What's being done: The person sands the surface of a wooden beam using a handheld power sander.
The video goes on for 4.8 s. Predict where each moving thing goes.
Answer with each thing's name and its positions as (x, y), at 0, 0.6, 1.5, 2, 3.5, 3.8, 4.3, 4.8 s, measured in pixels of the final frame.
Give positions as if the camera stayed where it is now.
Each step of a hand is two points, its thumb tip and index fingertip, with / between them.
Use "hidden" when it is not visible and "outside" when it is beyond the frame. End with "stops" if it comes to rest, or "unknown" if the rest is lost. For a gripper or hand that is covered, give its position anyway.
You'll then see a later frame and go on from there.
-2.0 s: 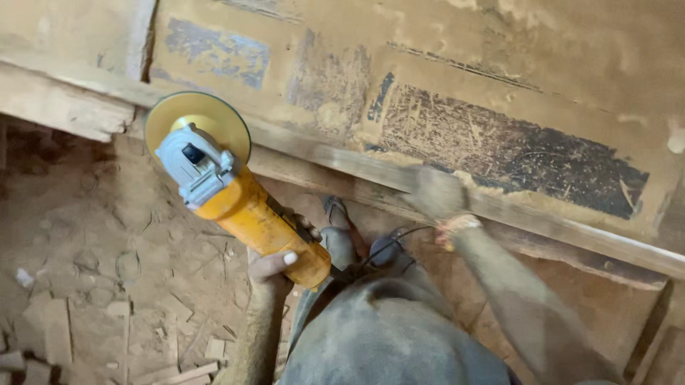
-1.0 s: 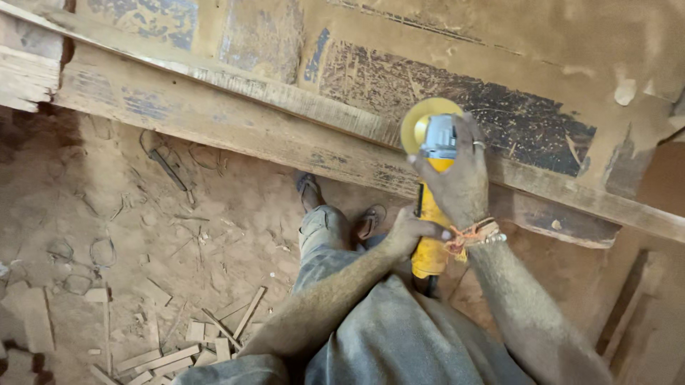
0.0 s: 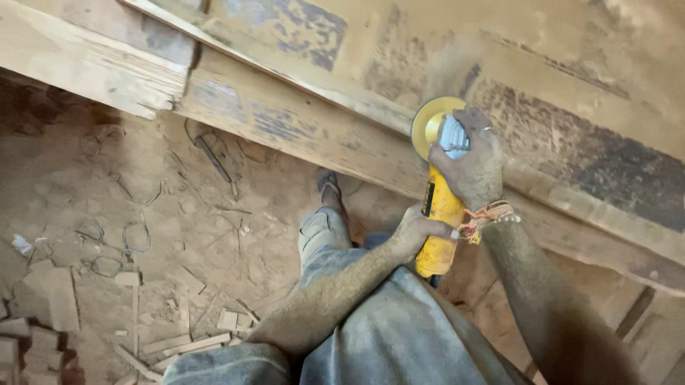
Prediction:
yellow handheld power sander: (443, 187) (330, 167) (397, 200) (435, 218) (633, 286) (649, 288) (582, 264) (508, 226)
left hand: (452, 236)/(456, 218) (349, 214)/(358, 195) (405, 248)/(415, 229) (440, 265)/(446, 246) (631, 337)/(631, 324) (652, 337)/(649, 315) (587, 310)/(588, 298) (521, 269)/(520, 255)
right hand: (435, 148)/(457, 115) (305, 133)/(326, 90) (378, 175)/(424, 139) (423, 193)/(465, 162) (638, 263)/(675, 241) (658, 255)/outside (583, 226)/(610, 201) (503, 190)/(526, 157)

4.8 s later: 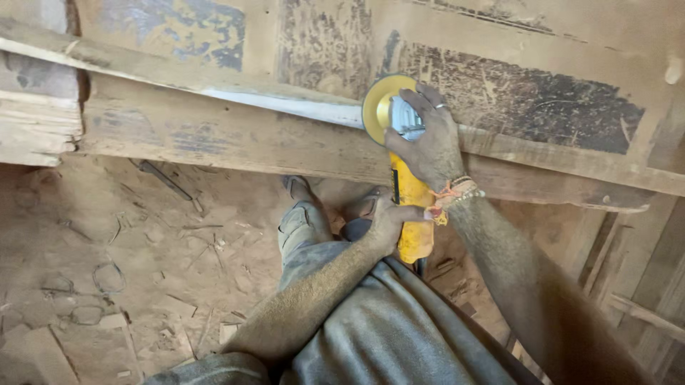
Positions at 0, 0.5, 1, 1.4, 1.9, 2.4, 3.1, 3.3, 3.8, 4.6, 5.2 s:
yellow handheld power sander: (407, 171) (333, 161) (395, 177) (442, 185) (487, 188) (540, 192) (613, 192) (603, 192) (529, 185) (351, 165) (409, 186)
left hand: (430, 213)/(431, 198) (355, 204)/(363, 186) (414, 220)/(422, 205) (460, 229)/(467, 217) (500, 232)/(504, 219) (549, 236)/(552, 226) (626, 239)/(625, 225) (615, 235)/(613, 218) (539, 229)/(539, 216) (376, 199)/(381, 182) (423, 226)/(427, 212)
right hand: (390, 134)/(405, 93) (305, 134)/(344, 89) (372, 149)/(410, 106) (424, 155)/(462, 115) (475, 158)/(510, 121) (531, 160)/(565, 127) (622, 158)/(658, 134) (606, 155)/(650, 126) (525, 149)/(544, 116) (318, 134)/(327, 87) (388, 150)/(404, 112)

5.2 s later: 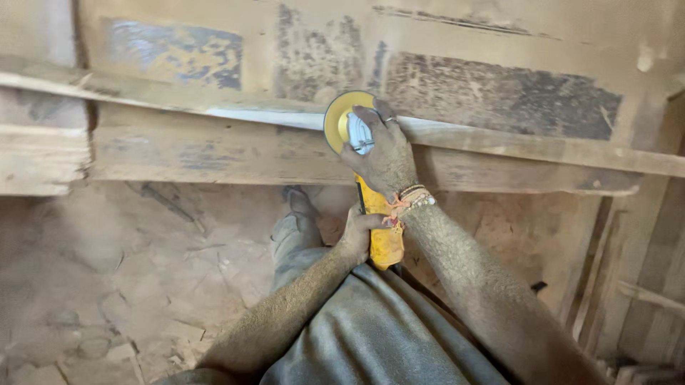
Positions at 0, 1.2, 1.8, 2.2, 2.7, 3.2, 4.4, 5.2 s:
yellow handheld power sander: (371, 182) (576, 177) (499, 164) (362, 178) (287, 228) (278, 250) (279, 258) (275, 256)
long narrow wooden beam: (423, 132) (423, 132) (423, 132) (398, 112) (338, 83) (303, 80) (317, 127) (317, 124)
left hand: (389, 222)/(395, 208) (589, 216)/(587, 209) (520, 227)/(514, 199) (421, 234)/(412, 204) (362, 259)/(343, 224) (353, 273)/(330, 237) (351, 284)/(333, 247) (347, 288)/(338, 248)
right hand: (346, 146)/(358, 107) (574, 138)/(591, 108) (545, 166)/(576, 138) (524, 148)/(533, 122) (491, 97)/(496, 73) (472, 83)/(474, 65) (467, 159)/(470, 109) (468, 152)/(465, 99)

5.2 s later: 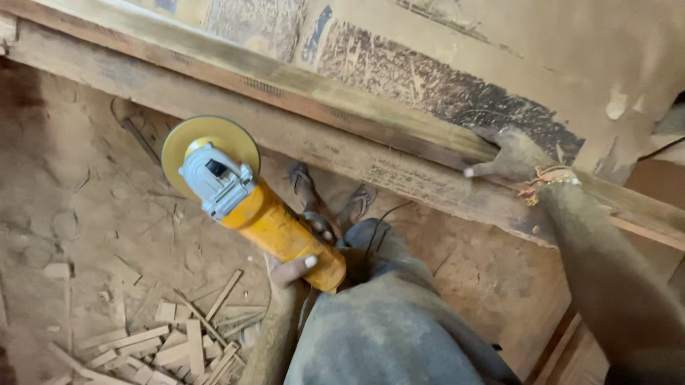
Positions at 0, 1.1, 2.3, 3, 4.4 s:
yellow handheld power sander: (252, 209) (262, 202) (274, 115) (182, 92) (223, 129)
long narrow wooden beam: (332, 104) (373, 50) (447, 160) stops
left hand: (311, 261)/(314, 223) (319, 252)/(319, 216) (298, 165)/(301, 142) (214, 137)/(231, 117) (254, 170)/(268, 145)
right hand: (468, 178)/(479, 129) (501, 119)/(515, 77) (341, 119)/(375, 51) (134, 61)/(154, 2) (166, 98)/(211, 44)

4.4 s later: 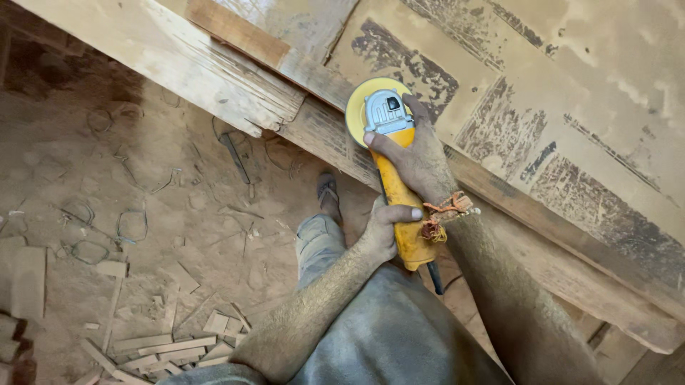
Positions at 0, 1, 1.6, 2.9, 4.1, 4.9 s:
yellow handheld power sander: (396, 171) (445, 218) (544, 270) (412, 194) (487, 244) (603, 312)
left hand: (415, 214)/(421, 190) (450, 266)/(457, 252) (542, 317)/(542, 309) (424, 233)/(429, 220) (481, 284)/(486, 277) (601, 350)/(598, 343)
right hand: (368, 140)/(408, 96) (436, 190)/(475, 162) (549, 244)/(588, 228) (396, 161)/(417, 125) (493, 209)/(522, 184) (613, 279)/(644, 262)

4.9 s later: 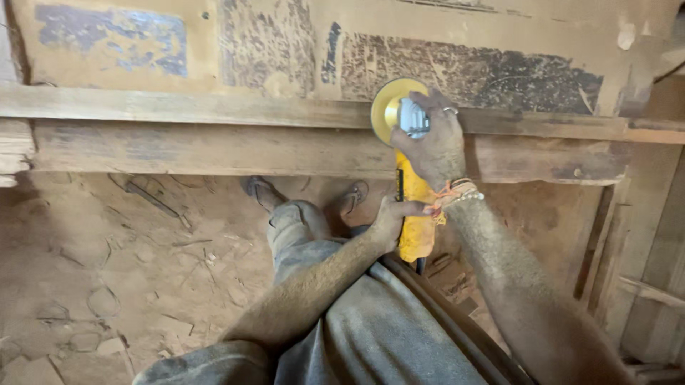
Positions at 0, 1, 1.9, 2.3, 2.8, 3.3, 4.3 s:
yellow handheld power sander: (411, 171) (265, 176) (379, 178) (458, 171) (425, 154) (216, 185) (409, 179)
left hand: (428, 210)/(433, 203) (291, 206)/(313, 193) (403, 214)/(413, 190) (478, 210)/(485, 199) (447, 189)/(450, 179) (254, 210)/(270, 193) (424, 215)/(437, 199)
right hand: (396, 133)/(416, 97) (207, 155)/(246, 94) (346, 158)/(378, 107) (438, 144)/(467, 104) (404, 123)/(426, 83) (158, 183)/(178, 120) (381, 153)/(413, 107)

